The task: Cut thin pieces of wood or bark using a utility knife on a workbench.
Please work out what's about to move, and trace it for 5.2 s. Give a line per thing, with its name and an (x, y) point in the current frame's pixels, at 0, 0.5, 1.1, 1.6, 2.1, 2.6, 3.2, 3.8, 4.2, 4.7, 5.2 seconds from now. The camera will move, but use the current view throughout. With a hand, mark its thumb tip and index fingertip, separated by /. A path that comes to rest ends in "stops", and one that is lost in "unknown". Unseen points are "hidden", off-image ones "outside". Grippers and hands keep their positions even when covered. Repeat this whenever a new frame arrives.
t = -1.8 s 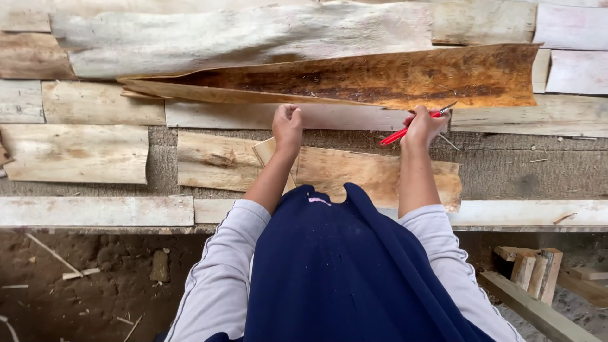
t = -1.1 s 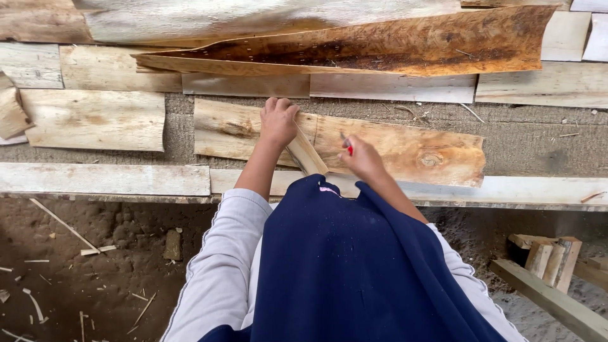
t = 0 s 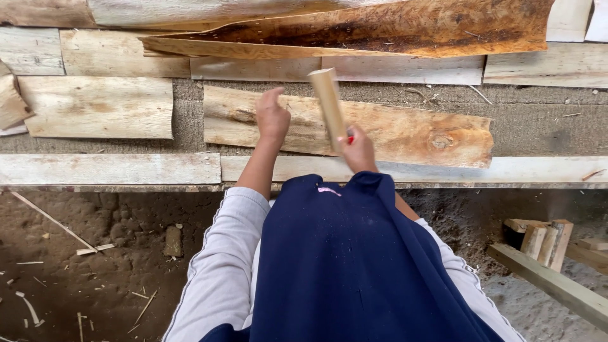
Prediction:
red utility knife: (350, 140) (377, 154) (370, 159) (344, 150) (346, 152) (361, 143) (343, 142) (366, 143) (355, 134) (344, 117) (342, 112)
small wooden straightedge block: (331, 106) (366, 120) (369, 125) (339, 121) (339, 120) (338, 119) (334, 118) (334, 120) (330, 117) (329, 115) (330, 111)
long orange-tan veneer strip with knot: (385, 133) (391, 133) (410, 120) (413, 115) stops
left hand: (276, 110)/(285, 92) (329, 105)/(324, 102) (313, 105)/(323, 92) (331, 137)/(328, 110) (330, 142)/(330, 107) (329, 141)/(335, 109) (327, 141)/(333, 109) stops
right hand: (338, 140)/(343, 134) (361, 151)/(368, 146) (359, 154)/(375, 127) (335, 149)/(344, 122) (337, 155)/(340, 129) (346, 146)/(351, 132) (335, 146)/(339, 117) (359, 128)/(364, 123) (348, 131)/(355, 125) (335, 116)/(347, 112) (339, 117)/(347, 114)

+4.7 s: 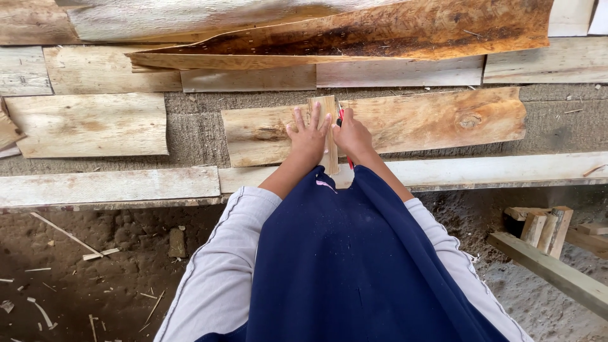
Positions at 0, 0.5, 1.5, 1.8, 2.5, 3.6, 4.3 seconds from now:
red utility knife: (342, 125) (340, 121) (341, 170) (343, 174) (339, 113) (344, 166) (341, 114)
right hand: (333, 125)/(345, 120) (337, 126)/(345, 122) (342, 187)/(343, 179) (343, 188)/(348, 181) (337, 125)/(344, 121) (342, 181)/(348, 175) (336, 123)/(344, 118)

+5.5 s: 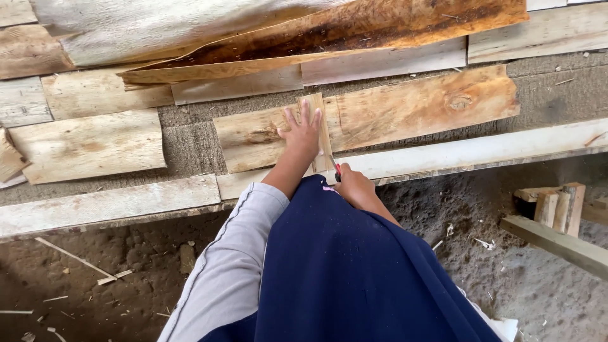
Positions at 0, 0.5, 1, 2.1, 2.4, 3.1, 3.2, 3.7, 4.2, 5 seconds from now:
red utility knife: (337, 170) (412, 146) (427, 142) (420, 149) (397, 147) (340, 164) (340, 166) (340, 166) (340, 168) (330, 147)
long orange-tan veneer strip with knot: (407, 108) (420, 106) (439, 103) (429, 115) (423, 115) stops
left hand: (319, 152)/(317, 113) (321, 152)/(318, 113) (319, 151)/(318, 112) (319, 154)/(318, 113) (320, 152)/(319, 113) (320, 153)/(329, 118) (319, 153)/(329, 118) (320, 152)/(328, 117) (321, 152)/(328, 117) (283, 133)/(284, 104)
right hand: (334, 186)/(342, 178) (408, 138)/(425, 135) (413, 133)/(446, 131) (412, 136)/(425, 137) (386, 140)/(398, 135) (333, 174)/(345, 173) (333, 174)/(345, 174) (332, 173)/(344, 174) (332, 174)/(344, 175) (321, 163)/(334, 152)

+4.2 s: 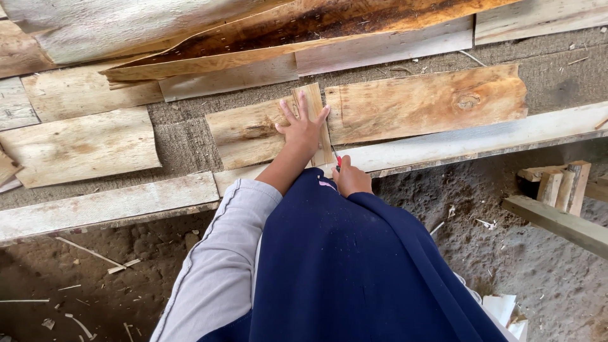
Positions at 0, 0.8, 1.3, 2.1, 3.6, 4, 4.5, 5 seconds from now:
red utility knife: (338, 162) (328, 142) (347, 138) (368, 142) (358, 142) (380, 144) (437, 130) (322, 129)
small wooden straightedge block: (315, 124) (315, 121) (346, 95) (381, 100) (346, 117) (367, 121) (424, 99) (429, 96)
long orange-tan veneer strip with knot: (426, 105) (426, 105) (426, 105) (426, 105) (304, 127) (303, 125) (304, 122) (300, 119)
short pale veneer piece with dark knot: (257, 134) (259, 130) (274, 129) (302, 24) stops
left hand: (318, 146)/(325, 109) (279, 129)/(278, 98) (278, 113)/(280, 109) (312, 85)/(318, 78) (306, 125)/(307, 99) (339, 141)/(349, 116) (339, 137)/(342, 111) (292, 146)/(252, 116)
right hand: (330, 170)/(343, 169) (319, 158)/(332, 146) (331, 140)/(343, 135) (355, 135)/(369, 130) (349, 150)/(355, 144) (374, 152)/(378, 149) (423, 121)/(439, 125) (313, 132)/(318, 124)

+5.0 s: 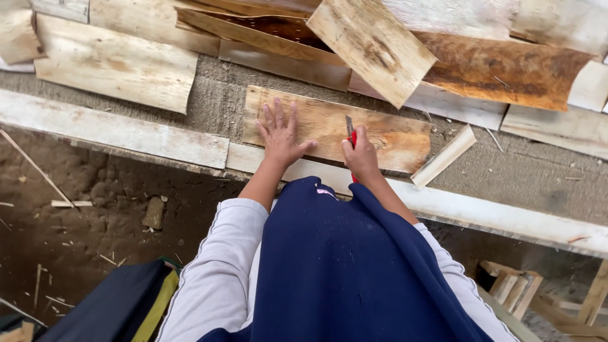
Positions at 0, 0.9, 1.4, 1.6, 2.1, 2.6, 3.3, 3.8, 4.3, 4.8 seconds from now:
red utility knife: (352, 143) (308, 121) (341, 130) (354, 134) (387, 143) (385, 146) (383, 151) (394, 170) (425, 153) (442, 155)
left hand: (318, 146)/(295, 104) (312, 151)/(292, 102) (310, 148)/(291, 100) (313, 147)/(292, 98) (373, 152)/(355, 113) (372, 159)/(354, 113) (375, 160)/(355, 111) (379, 160)/(356, 111) (391, 144)/(375, 112) (393, 147)/(383, 113)
right hand: (344, 142)/(350, 137) (308, 125)/(314, 125) (344, 167)/(344, 169) (353, 177)/(356, 178) (382, 148)/(389, 150) (367, 129)/(369, 128) (384, 163)/(388, 162) (404, 182)/(404, 185) (414, 159)/(425, 151) (434, 151)/(438, 147)

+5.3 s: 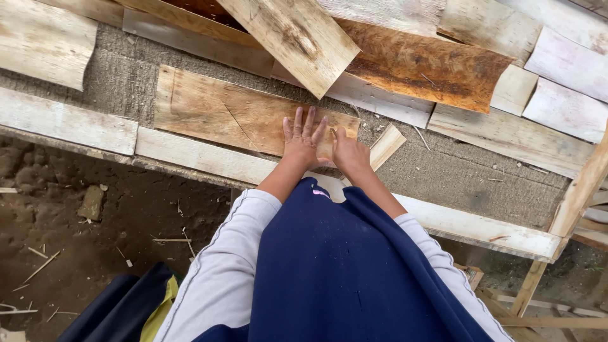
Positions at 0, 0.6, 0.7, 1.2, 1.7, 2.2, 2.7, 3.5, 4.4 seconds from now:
red utility knife: (335, 136) (342, 152) (344, 154) (385, 174) (362, 164) (293, 119) (237, 95) (198, 69) (201, 105)
small wooden straightedge block: (383, 148) (383, 148) (383, 148) (403, 153) (399, 165) stops
long orange-tan veneer strip with knot: (257, 116) (257, 116) (257, 116) (257, 116) (258, 121) (258, 120) (227, 114) (192, 87) (209, 94)
left hand: (329, 164)/(325, 119) (331, 163)/(326, 118) (332, 164)/(326, 118) (322, 149)/(314, 115) (293, 139)/(279, 116) (258, 138)/(246, 107) (181, 104)/(169, 76) (177, 111)/(165, 72) (180, 103)/(177, 72)
right hand: (333, 141)/(338, 141) (348, 165)/(347, 167) (346, 167)/(349, 168) (376, 154)/(383, 148) (348, 151)/(355, 144) (284, 120)/(289, 113) (218, 83)/(228, 76) (176, 58)/(185, 50) (194, 109)/(199, 99)

